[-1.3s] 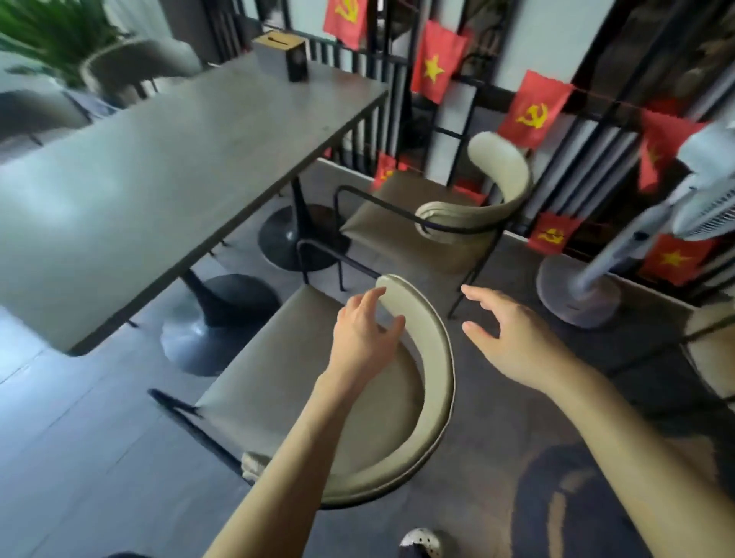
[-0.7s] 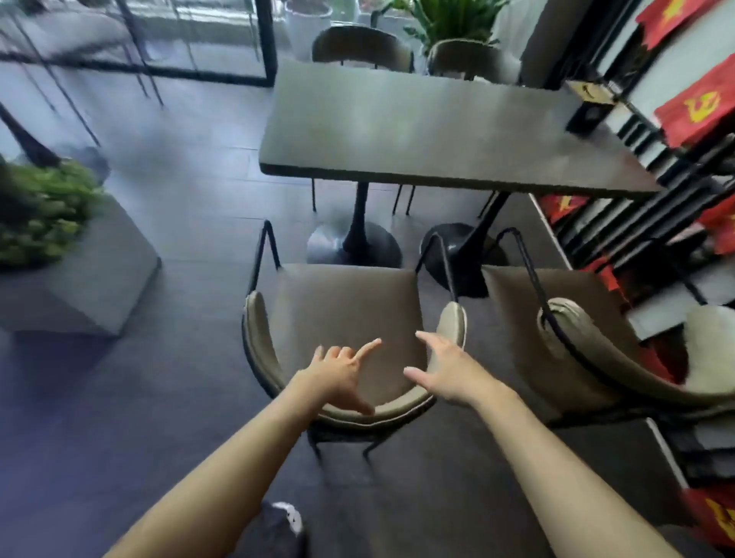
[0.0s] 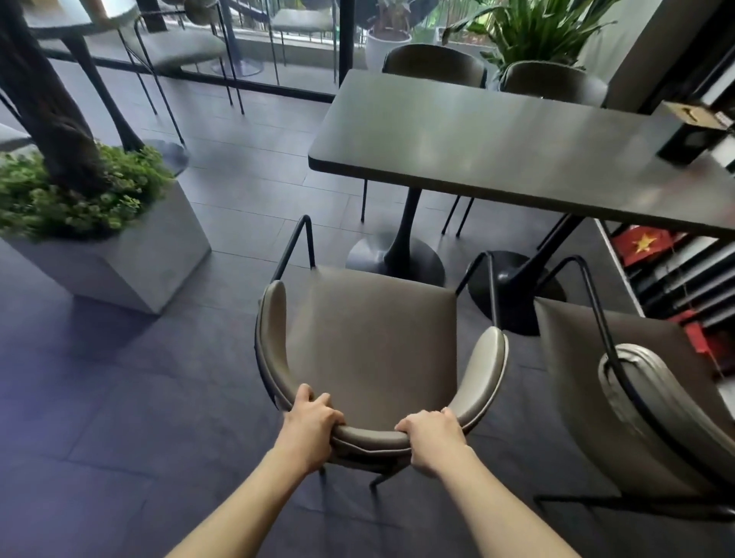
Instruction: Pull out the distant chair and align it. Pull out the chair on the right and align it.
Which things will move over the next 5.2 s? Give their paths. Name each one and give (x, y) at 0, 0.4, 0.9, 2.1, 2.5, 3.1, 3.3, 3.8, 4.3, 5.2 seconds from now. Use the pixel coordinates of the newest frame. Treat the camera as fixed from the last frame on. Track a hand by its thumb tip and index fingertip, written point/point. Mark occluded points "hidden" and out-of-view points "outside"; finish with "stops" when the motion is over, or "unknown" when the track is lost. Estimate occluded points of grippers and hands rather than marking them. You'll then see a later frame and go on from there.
grey-beige padded armchair with black frame: (377, 357) (377, 353) (407, 346) (401, 334) (386, 337) stops
grey-beige padded armchair with black frame: (637, 397) (637, 397) (637, 397) (637, 397) (637, 397) (643, 399) (643, 399) (620, 388) (612, 379) (612, 378)
left hand: (331, 430)/(347, 419) (337, 426)/(354, 418) (383, 415)/(391, 402) (460, 419)/(441, 396) (644, 448)/(640, 382) (719, 452)/(712, 447) (718, 447)/(711, 444) (682, 428)/(675, 424) (672, 418)/(666, 414) (674, 426)/(666, 417)
right hand: (422, 449)/(400, 432) (426, 447)/(408, 433) (459, 428)/(437, 411) (523, 407)/(526, 362) outside outside outside outside outside outside

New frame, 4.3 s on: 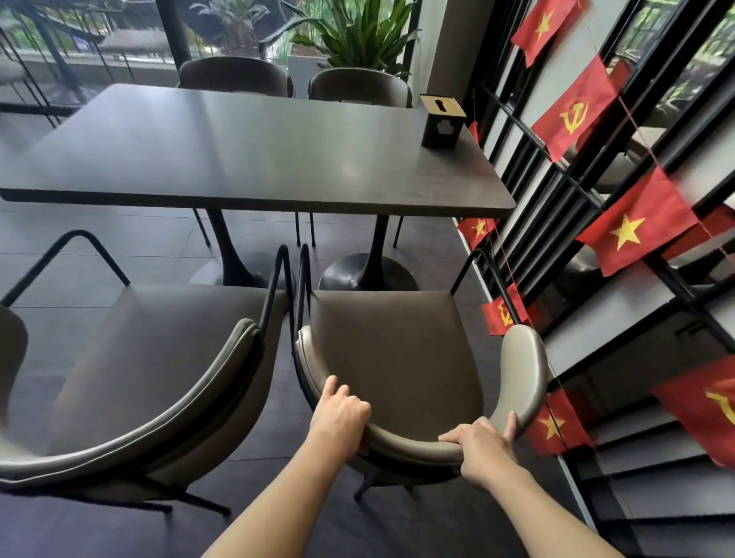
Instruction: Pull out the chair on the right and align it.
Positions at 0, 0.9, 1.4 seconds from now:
left hand: (351, 417)/(358, 412) (359, 425)/(362, 414) (373, 420)/(371, 399)
right hand: (472, 454)/(437, 426) (475, 451)/(440, 429) (447, 456)/(422, 425)

